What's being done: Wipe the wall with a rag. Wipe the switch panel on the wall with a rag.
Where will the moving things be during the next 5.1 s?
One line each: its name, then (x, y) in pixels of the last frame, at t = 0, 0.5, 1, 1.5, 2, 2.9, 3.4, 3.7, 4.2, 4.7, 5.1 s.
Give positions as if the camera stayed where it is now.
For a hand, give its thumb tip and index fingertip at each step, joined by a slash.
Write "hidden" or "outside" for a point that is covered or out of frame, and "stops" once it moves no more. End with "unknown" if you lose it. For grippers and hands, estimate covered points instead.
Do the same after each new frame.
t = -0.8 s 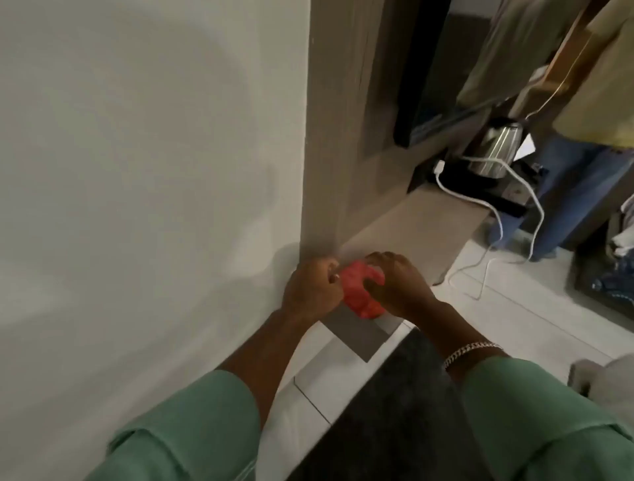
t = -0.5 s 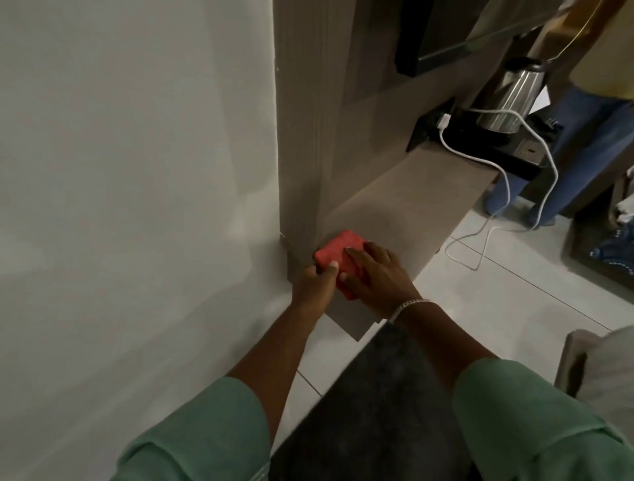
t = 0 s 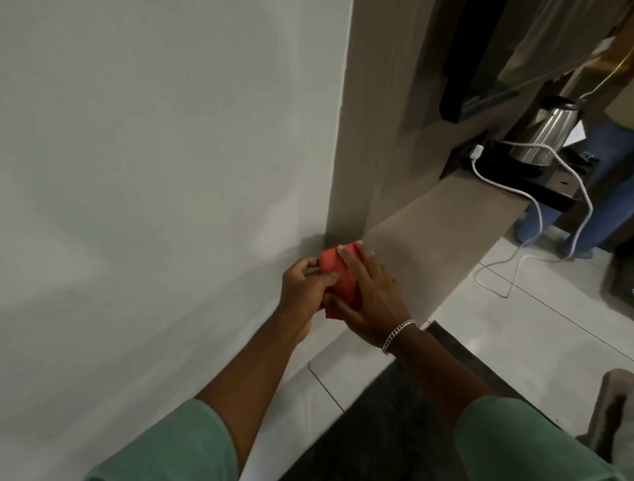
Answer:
red folded rag: (342, 278) outside hidden hidden hidden hidden hidden hidden hidden hidden hidden
left hand: (334, 275)/(328, 264) outside unknown
right hand: (323, 295)/(342, 247) outside unknown

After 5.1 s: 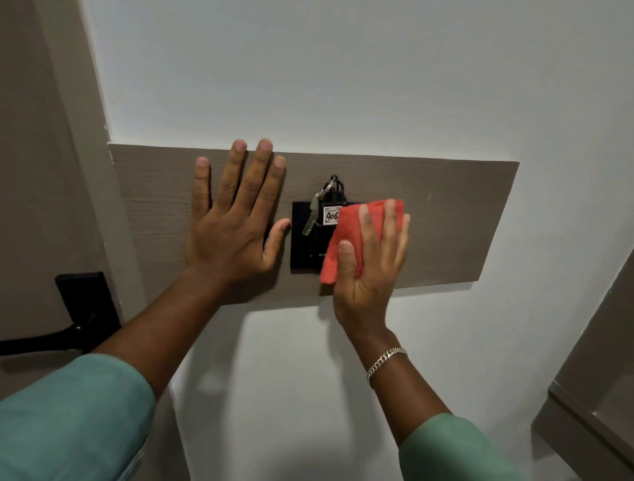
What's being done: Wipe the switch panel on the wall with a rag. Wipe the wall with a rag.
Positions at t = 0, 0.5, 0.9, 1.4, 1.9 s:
red folded rag: (362, 239) (331, 244) (342, 266) (465, 310) (631, 421)
left hand: (283, 214)/(272, 154) (276, 216)/(268, 156) (330, 277)/(311, 254) (473, 308)/(420, 265) (619, 408)/(606, 403)
right hand: (345, 235)/(362, 203) (309, 247)/(321, 210) (330, 275)/(348, 230) (488, 326)/(482, 287) outside

